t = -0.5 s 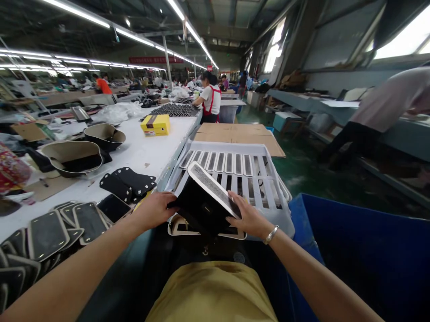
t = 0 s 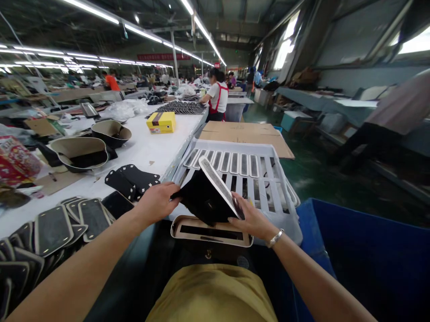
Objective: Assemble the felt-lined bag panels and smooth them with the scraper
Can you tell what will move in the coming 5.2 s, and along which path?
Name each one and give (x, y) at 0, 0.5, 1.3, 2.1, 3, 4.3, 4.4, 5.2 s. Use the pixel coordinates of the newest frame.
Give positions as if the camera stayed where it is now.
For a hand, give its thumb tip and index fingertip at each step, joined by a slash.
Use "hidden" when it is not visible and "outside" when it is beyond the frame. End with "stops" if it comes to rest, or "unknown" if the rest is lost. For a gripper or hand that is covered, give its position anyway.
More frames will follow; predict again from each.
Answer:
black bag body with beige interior: (210, 241) (210, 241) (208, 246) (201, 226) (209, 225) (205, 235) (208, 236) (203, 237)
white-edged felt panel with black lining: (219, 189) (213, 197) (212, 225) (208, 234) (212, 233) (207, 226) (207, 226) (205, 232)
left hand: (180, 197)/(178, 197) (174, 211)/(171, 213) (186, 228)/(190, 227) (181, 239)/(184, 223) (178, 232)/(185, 232) (179, 239)/(186, 210) (179, 241)/(184, 223) (206, 248)/(212, 242)
right hand: (231, 219)/(231, 192) (230, 226)/(228, 198) (241, 236)/(226, 219) (243, 242)/(218, 228) (244, 237)/(219, 226) unknown

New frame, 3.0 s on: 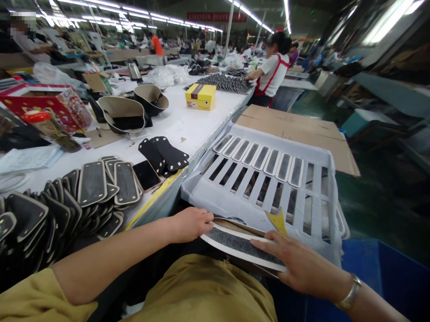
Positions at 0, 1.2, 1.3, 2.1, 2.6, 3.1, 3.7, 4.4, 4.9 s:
black bag body with beige interior: (239, 234) (233, 246) (234, 246) (227, 243) (235, 247) (231, 245) (231, 246) stops
white-edged felt panel with black lining: (242, 246) (236, 235) (236, 235) (231, 239) (237, 240) (234, 240) (234, 242) (233, 243) (237, 244)
left hand: (202, 229)/(208, 230) (201, 237)/(215, 207) (202, 239)/(210, 221) (229, 259)/(237, 254) (227, 263)/(241, 257) (266, 281)/(267, 278) (266, 283)/(273, 274) (263, 293)/(271, 279) (266, 301)/(273, 279)

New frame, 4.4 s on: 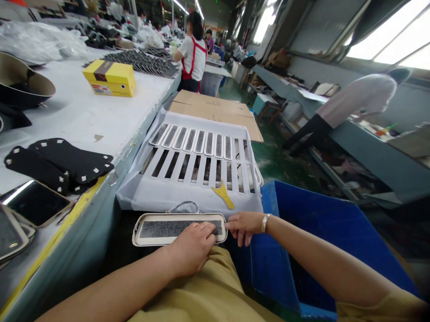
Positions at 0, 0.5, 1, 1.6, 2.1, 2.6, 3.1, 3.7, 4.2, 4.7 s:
left hand: (210, 256)/(214, 242) (212, 261)/(215, 241) (214, 257)/(225, 227) (214, 255)/(222, 230) (210, 250)/(217, 232) (210, 242)/(217, 231) (212, 251)/(216, 231) (211, 258)/(215, 232) stops
right hand: (223, 227)/(232, 232) (224, 224)/(226, 233) (225, 226)/(224, 237) (225, 223)/(229, 236) (221, 219)/(221, 223) (220, 211)/(224, 231) (225, 220)/(226, 227) (226, 224)/(227, 227) (223, 226)/(223, 236) (222, 224)/(224, 235)

